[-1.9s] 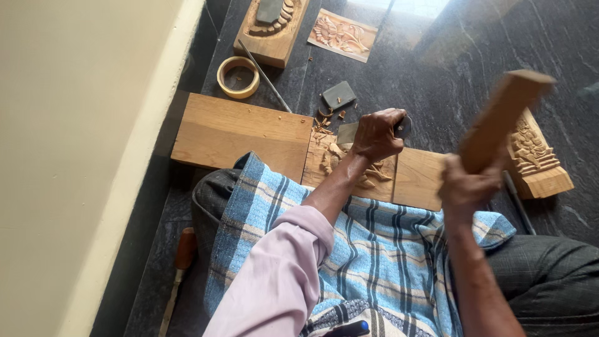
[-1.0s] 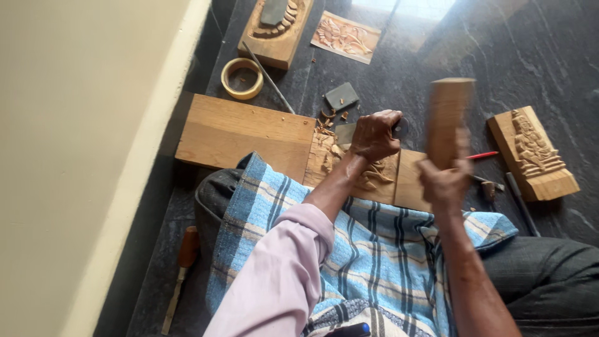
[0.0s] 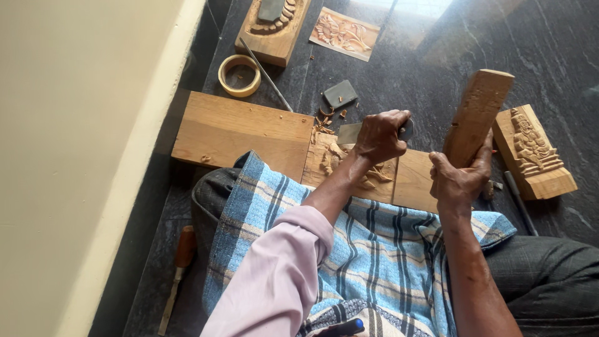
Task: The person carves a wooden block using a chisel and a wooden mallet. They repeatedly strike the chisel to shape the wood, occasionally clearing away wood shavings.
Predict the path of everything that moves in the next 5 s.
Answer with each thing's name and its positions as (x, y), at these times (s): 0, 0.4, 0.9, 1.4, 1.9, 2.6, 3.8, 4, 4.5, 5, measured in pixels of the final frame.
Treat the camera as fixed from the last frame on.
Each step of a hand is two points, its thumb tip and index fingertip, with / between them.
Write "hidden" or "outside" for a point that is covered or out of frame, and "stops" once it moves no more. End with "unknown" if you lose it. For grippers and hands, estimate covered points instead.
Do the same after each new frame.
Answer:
wooden block mallet: (476, 122) (477, 122) (474, 122) (490, 117) (446, 124) (469, 118) (425, 125) (486, 120) (491, 116) (492, 115)
wide chisel with dark handle: (351, 134) (397, 106) (350, 133) (347, 134) (348, 133) (346, 131) (339, 132) (353, 131) (346, 133) (346, 132)
left hand: (399, 130)/(405, 123) (404, 107)/(413, 96) (397, 128)/(406, 112) (397, 125)/(403, 116) (402, 125)/(398, 127) (398, 125)/(398, 123) (391, 123)/(392, 124) (402, 132)/(407, 128) (399, 124)/(405, 114) (396, 124)/(403, 110)
right hand: (434, 154)/(485, 124) (433, 153)/(485, 124) (431, 153)/(481, 123) (425, 160)/(474, 122) (422, 164)/(455, 126) (435, 159)/(487, 126) (410, 169)/(444, 126) (444, 154)/(495, 125) (443, 150)/(486, 121) (442, 151)/(492, 121)

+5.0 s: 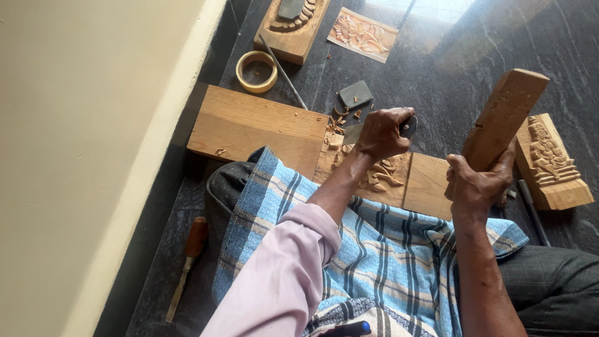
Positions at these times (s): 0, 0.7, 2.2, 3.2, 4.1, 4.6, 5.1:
wooden block mallet: (501, 122) (503, 125) (436, 133) (489, 125) (463, 132) (505, 130) (530, 128)
left hand: (405, 128)/(413, 114) (408, 127)/(406, 129) (408, 132)/(406, 132) (406, 134)/(408, 132) (404, 136)/(401, 140) (412, 137)/(411, 141) (401, 135)/(406, 128)
right hand: (450, 156)/(500, 127) (453, 154)/(473, 140) (422, 170)/(459, 130) (446, 161)/(501, 132) (432, 169)/(473, 133) (453, 167)/(514, 139) (461, 166)/(519, 141)

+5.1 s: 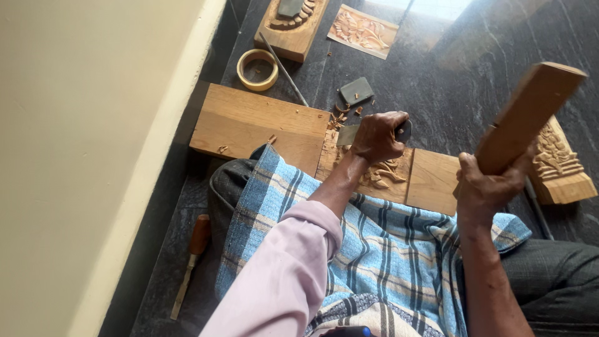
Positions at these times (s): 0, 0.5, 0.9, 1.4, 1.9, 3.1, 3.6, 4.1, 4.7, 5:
wooden block mallet: (526, 120) (439, 129) (421, 134) (430, 126) (502, 121) (425, 131) (543, 117) (514, 127) (428, 128) (415, 132)
wide chisel with dark handle: (349, 136) (348, 135) (344, 135) (336, 133) (343, 137) (343, 138) (351, 139) (351, 139) (345, 137) (340, 136)
left hand: (399, 130)/(404, 124) (399, 130)/(399, 129) (397, 128)/(394, 130) (386, 125)/(386, 128) (402, 142)/(396, 142) (395, 130)/(396, 129) (401, 134)/(403, 132) (399, 138)/(406, 122) (397, 132)/(400, 124) (395, 128)/(395, 131)
right hand: (459, 160)/(515, 133) (415, 171)/(453, 130) (418, 170)/(455, 132) (409, 162)/(448, 129) (455, 150)/(487, 140) (410, 169)/(435, 139) (479, 150)/(517, 140) (453, 160)/(490, 143) (413, 166)/(431, 143) (416, 166)/(434, 137)

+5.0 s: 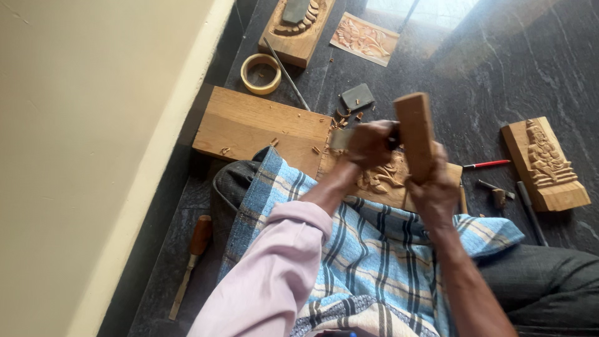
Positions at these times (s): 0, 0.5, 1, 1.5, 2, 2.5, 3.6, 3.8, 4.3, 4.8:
wooden block mallet: (416, 139) (516, 125) (471, 129) (530, 122) (525, 132) (424, 134) (524, 121) (528, 121) (510, 122) (476, 132)
left hand: (397, 134)/(397, 137) (399, 138)/(402, 133) (385, 131)/(389, 131) (398, 139)/(405, 128) (400, 142)/(407, 130) (399, 137)/(401, 134) (395, 138)/(401, 127) (393, 139)/(396, 134) (394, 140)/(397, 135) (394, 139)/(401, 124)
right hand: (416, 172)/(436, 144) (459, 156)/(500, 144) (437, 157)/(460, 147) (468, 158)/(510, 147) (460, 161)/(506, 152) (416, 174)/(444, 139) (465, 155)/(505, 143) (466, 156)/(515, 142) (451, 153)/(483, 145) (437, 164)/(451, 152)

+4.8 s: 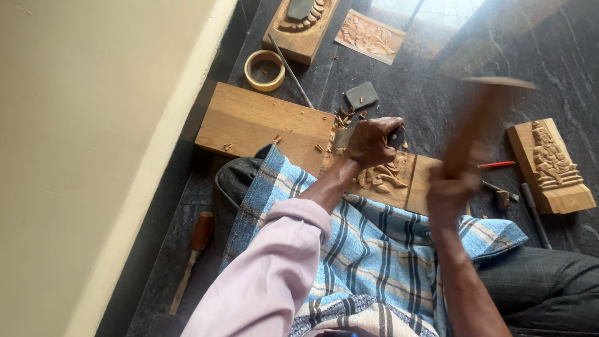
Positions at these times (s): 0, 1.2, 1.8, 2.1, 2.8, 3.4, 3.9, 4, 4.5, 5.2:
wooden block mallet: (477, 129) (418, 137) (505, 138) (510, 132) (440, 135) (502, 127) (479, 134) (422, 141) (478, 136) (428, 138)
wide chisel with dark handle: (343, 139) (338, 140) (372, 146) (353, 142) (350, 133) (345, 149) (340, 149) stops
left hand: (395, 137)/(402, 121) (389, 133)/(389, 135) (427, 159)/(426, 153) (403, 139)/(406, 132) (404, 143)/(401, 143) (397, 148)/(403, 127) (392, 146)/(392, 142) (391, 147)/(390, 147) (388, 152)/(382, 150) (395, 141)/(390, 145)
right hand: (438, 162)/(452, 150) (400, 172)/(441, 136) (456, 157)/(486, 149) (456, 155)/(494, 140) (416, 169)/(452, 142) (453, 153)/(484, 139) (438, 172)/(464, 150) (415, 177)/(439, 149) (433, 171)/(480, 147) (411, 176)/(445, 148)

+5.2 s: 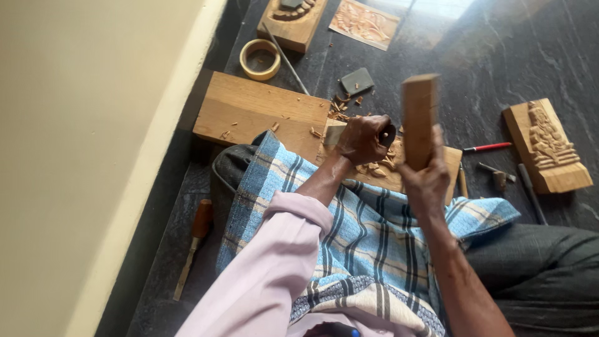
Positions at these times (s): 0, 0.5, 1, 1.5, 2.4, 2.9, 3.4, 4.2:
wooden block mallet: (419, 124) (461, 115) (421, 127) (501, 122) (468, 116) (470, 120) (476, 120) (495, 131)
wide chisel with dark handle: (334, 136) (332, 136) (330, 134) (338, 134) (374, 131) (354, 127) (372, 137) (358, 154)
left hand: (388, 128)/(383, 133) (384, 132)/(381, 135) (383, 127)/(380, 132) (386, 131)/(389, 130) (437, 150)/(423, 149) (405, 135)/(401, 131) (424, 148)/(421, 145) (399, 167)/(410, 152)
right hand: (404, 162)/(436, 133) (415, 152)/(458, 126) (401, 160)/(442, 129) (452, 144)/(488, 131) (434, 140)/(463, 120) (431, 138)/(455, 129) (441, 133)/(459, 130) (461, 135)/(478, 136)

